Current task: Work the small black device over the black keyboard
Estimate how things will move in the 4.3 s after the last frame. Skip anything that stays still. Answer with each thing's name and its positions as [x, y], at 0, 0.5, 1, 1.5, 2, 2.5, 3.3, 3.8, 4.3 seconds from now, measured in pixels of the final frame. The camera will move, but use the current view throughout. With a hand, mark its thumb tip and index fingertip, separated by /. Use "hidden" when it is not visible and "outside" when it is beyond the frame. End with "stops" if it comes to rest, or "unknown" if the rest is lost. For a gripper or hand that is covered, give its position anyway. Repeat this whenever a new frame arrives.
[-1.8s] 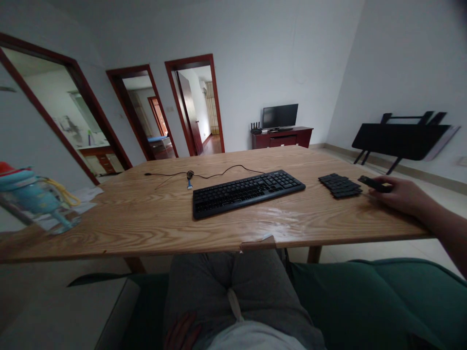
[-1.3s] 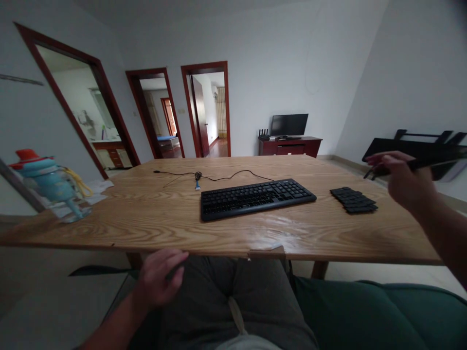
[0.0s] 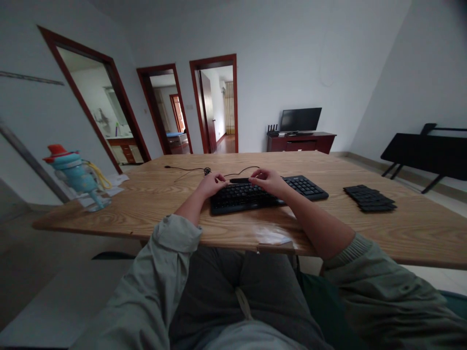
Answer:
small blue tool with white head: [207, 179] [207, 179] [207, 179] [203, 180] [205, 179] [199, 175] [202, 176] [205, 173] [268, 179]
left hand: [230, 183]/[225, 183] [209, 186]/[208, 186] [206, 185]/[207, 179] [206, 186]/[201, 187] [203, 178]/[201, 170] [199, 169]/[194, 160] [202, 170]/[197, 163] [201, 162]/[197, 163] [267, 166]/[260, 168]
right hand: [249, 180]/[251, 181] [259, 190]/[257, 186] stops

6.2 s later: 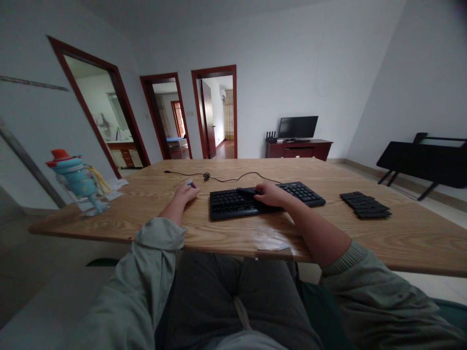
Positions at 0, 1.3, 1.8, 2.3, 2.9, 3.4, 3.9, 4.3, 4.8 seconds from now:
small black stick-shaped device: [250, 193] [256, 181] [254, 180] [260, 182] [259, 183] [259, 183] [254, 183] stops
small blue tool with white head: hidden [190, 182] [190, 182] [190, 182] [191, 181] [191, 182] [196, 180] [198, 179] [200, 180]
right hand: [256, 197]/[255, 196] [257, 175]/[263, 183] [256, 176]/[260, 182] [260, 177]/[265, 183] [258, 178]/[265, 184] [257, 180]/[263, 184] [248, 181]/[250, 180] [240, 178]/[243, 184] [243, 177]/[245, 186]

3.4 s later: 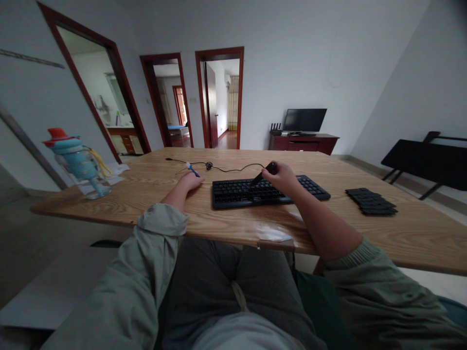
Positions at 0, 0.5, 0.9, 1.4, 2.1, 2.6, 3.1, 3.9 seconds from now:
small black stick-shaped device: [263, 174] [259, 174] [257, 172] [257, 171] [253, 167] [233, 175] [269, 160] [321, 164]
small blue tool with white head: [193, 170] [198, 168] [200, 168] [202, 168] [203, 168] [204, 169] [200, 171] [194, 175]
left hand: [202, 179]/[202, 179] [207, 177]/[206, 179] [209, 177]/[209, 178] stops
right hand: [262, 171]/[268, 175] [252, 172]/[255, 171] [245, 168]/[247, 174] [248, 166]/[249, 176] [241, 166]/[244, 175] [227, 176]/[234, 182] [259, 157]/[263, 164] [309, 160]/[311, 168]

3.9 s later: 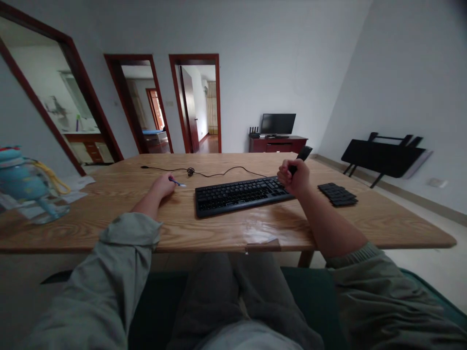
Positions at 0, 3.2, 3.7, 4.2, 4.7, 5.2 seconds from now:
small black stick-shaped device: [298, 162] [395, 184] [395, 184] [398, 172] [373, 193] [378, 192]
right hand: [287, 160]/[290, 167] [392, 177]/[393, 181] [392, 178]/[392, 180] [385, 178]/[389, 181] [362, 201]/[365, 196] [365, 199]/[370, 195]

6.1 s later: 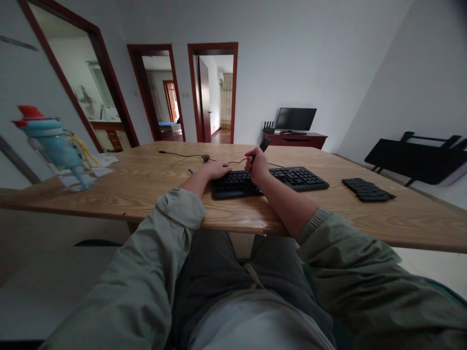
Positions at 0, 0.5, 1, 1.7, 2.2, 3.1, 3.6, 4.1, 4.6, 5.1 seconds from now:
small black stick-shaped device: [258, 154] [250, 157] stops
right hand: [250, 148]/[251, 155] [240, 157]/[242, 161] [243, 157]/[244, 160] [246, 157]/[246, 159] [246, 156]/[245, 160] [249, 154]/[247, 159] [244, 156]/[244, 161] stops

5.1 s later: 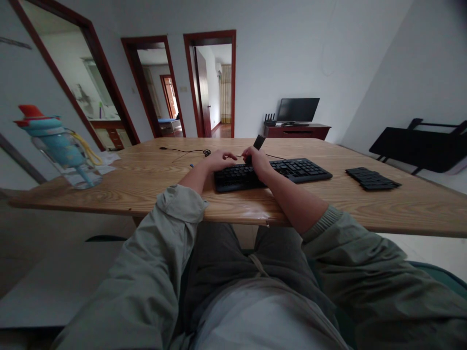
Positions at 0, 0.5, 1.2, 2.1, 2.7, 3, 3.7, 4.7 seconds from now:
left hand: [235, 164]/[237, 161] [240, 173]/[241, 170] [243, 175]/[241, 172] [242, 176]/[241, 169] [241, 177]/[241, 172] [240, 173]/[241, 170] [238, 171]/[241, 169] [240, 176]/[240, 175]

